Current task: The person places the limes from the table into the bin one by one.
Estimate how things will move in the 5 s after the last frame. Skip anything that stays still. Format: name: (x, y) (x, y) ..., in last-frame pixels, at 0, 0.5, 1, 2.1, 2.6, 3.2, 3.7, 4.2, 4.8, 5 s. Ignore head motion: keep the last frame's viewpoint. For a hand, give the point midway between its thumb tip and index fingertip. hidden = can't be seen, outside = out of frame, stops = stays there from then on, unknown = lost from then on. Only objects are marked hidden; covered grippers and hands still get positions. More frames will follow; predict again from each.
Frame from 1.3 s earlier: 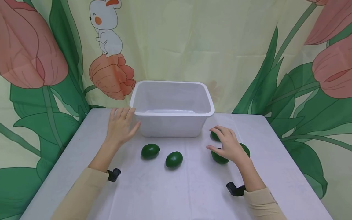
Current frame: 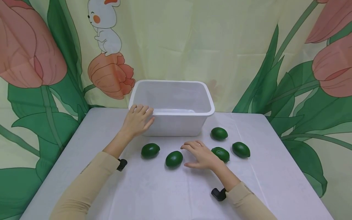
green lime: (174, 159) (174, 159) (174, 159) (172, 158) (172, 158) (176, 151) (180, 143) (185, 128) (188, 111) (188, 107)
right hand: (185, 157) (181, 159) (177, 159) (175, 158) (176, 158) (180, 152) (185, 143) (190, 128) (192, 112) (193, 108)

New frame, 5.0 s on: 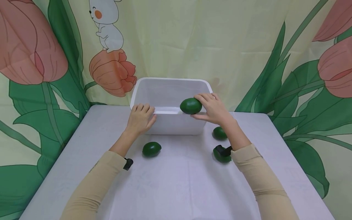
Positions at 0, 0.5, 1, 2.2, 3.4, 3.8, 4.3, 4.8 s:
green lime: (191, 106) (193, 99) (194, 99) hidden hidden hidden (181, 110) hidden
right hand: (195, 107) (197, 101) (198, 100) (201, 101) (218, 119) (219, 130) (223, 143) (225, 153)

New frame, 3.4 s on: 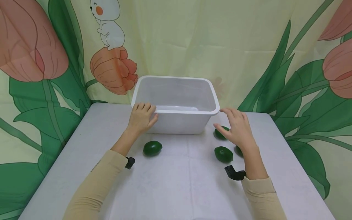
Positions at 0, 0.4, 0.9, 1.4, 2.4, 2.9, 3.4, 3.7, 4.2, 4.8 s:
right hand: (221, 119) (221, 130) (225, 143) (227, 153) (228, 156) (228, 156) (228, 156) (227, 156) (227, 155) (227, 153)

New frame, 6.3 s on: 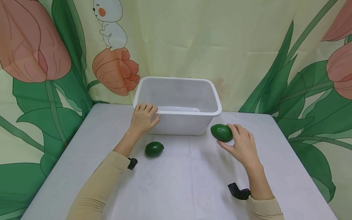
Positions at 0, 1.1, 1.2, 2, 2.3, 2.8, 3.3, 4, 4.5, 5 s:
green lime: (222, 133) (218, 117) (219, 115) (212, 106) (211, 104) (209, 102) (206, 100) (204, 99) (203, 100) hidden
right hand: (225, 135) (223, 120) (223, 118) (216, 108) (215, 106) (212, 103) (209, 101) stops

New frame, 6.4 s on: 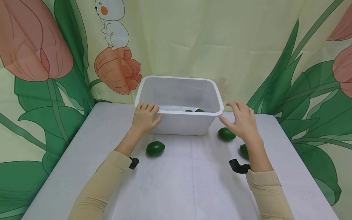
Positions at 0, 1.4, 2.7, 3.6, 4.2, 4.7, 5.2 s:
right hand: (226, 111) (244, 130) (250, 145) (250, 151) (251, 153) stops

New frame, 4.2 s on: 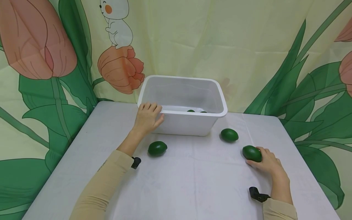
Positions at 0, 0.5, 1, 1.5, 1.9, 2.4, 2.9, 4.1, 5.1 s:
green lime: (252, 153) (252, 154) (252, 153) (251, 152) (251, 147) (252, 141) (252, 133) (242, 117) (226, 106)
right hand: (255, 155) (255, 156) (255, 155) (254, 153) (255, 149) (255, 143) (255, 135) (245, 119) (229, 108)

